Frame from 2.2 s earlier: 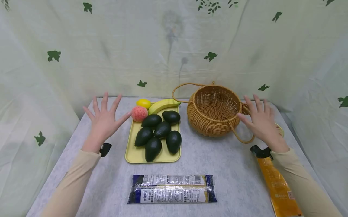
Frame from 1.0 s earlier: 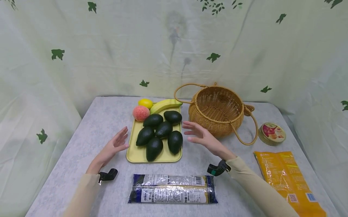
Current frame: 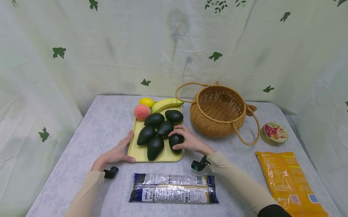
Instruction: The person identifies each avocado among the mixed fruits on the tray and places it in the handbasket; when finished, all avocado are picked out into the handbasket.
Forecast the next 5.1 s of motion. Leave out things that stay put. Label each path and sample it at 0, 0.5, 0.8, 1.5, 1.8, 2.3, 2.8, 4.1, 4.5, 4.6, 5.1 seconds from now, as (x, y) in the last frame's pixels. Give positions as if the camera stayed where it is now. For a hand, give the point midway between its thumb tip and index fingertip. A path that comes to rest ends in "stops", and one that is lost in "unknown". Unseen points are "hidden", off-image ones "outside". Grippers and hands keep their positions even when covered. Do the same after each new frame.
dark green avocado: (176, 142) (177, 139) (181, 129) (218, 101) (220, 102) (214, 101) (218, 113) stops
right hand: (166, 142) (168, 137) (175, 125) (213, 96) (214, 96) (207, 97) (204, 99) (175, 124) (162, 140) (157, 143) (147, 150)

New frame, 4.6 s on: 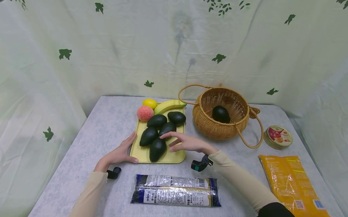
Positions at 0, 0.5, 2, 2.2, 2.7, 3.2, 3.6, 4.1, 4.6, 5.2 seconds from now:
dark green avocado: (158, 149) (157, 150) (219, 104) (228, 101) (229, 101) (219, 102) (216, 104) (207, 110) stops
right hand: (160, 144) (150, 151) (214, 98) (224, 95) (223, 95) (212, 97) (209, 98) (212, 96) (202, 99) (176, 119)

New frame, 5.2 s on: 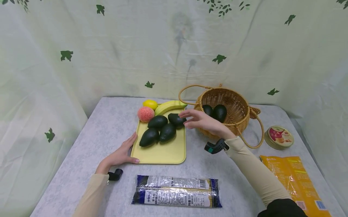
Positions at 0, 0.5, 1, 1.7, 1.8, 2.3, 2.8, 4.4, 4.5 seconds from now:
dark green avocado: (167, 133) (167, 133) (167, 134) (175, 127) (177, 125) (201, 105) (231, 100) (219, 112) (219, 115)
right hand: (177, 120) (164, 131) (158, 134) (168, 123) (171, 120) (196, 101) (225, 92) (212, 109) (212, 109)

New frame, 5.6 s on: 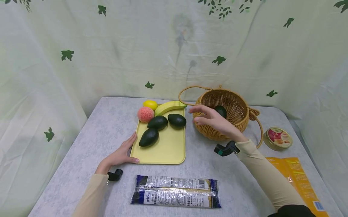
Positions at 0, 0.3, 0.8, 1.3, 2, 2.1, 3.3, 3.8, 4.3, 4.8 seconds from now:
dark green avocado: (149, 137) (149, 137) (149, 137) (149, 137) (152, 141) (154, 139) (218, 103) (238, 103) (234, 111) hidden
right hand: (187, 114) (171, 124) (152, 132) (142, 135) (142, 140) (144, 137) (212, 99) (229, 98) (224, 108) (221, 110)

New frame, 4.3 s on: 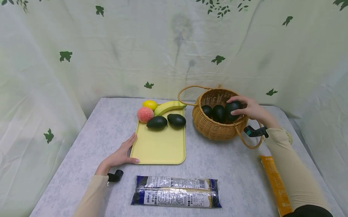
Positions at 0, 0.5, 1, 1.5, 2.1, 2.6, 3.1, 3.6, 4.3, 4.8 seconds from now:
dark green avocado: (177, 121) (177, 121) (177, 121) (177, 121) (177, 121) (176, 120) (175, 121) (175, 113) (205, 100) (233, 102)
right hand: (224, 107) (221, 110) (218, 102) (189, 107) (167, 115) (165, 120) (165, 122) (164, 114) (195, 97) (222, 96)

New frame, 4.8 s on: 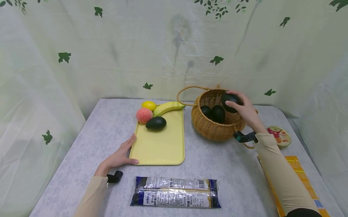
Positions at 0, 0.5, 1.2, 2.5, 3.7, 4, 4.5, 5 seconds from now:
dark green avocado: (232, 102) (235, 106) (230, 118) stops
dark green avocado: (156, 123) (156, 123) (156, 123) (156, 123) (156, 124) (160, 121) (178, 105) hidden
right hand: (221, 96) (223, 101) (222, 101) (157, 116) (149, 125) (152, 121) (171, 104) unknown

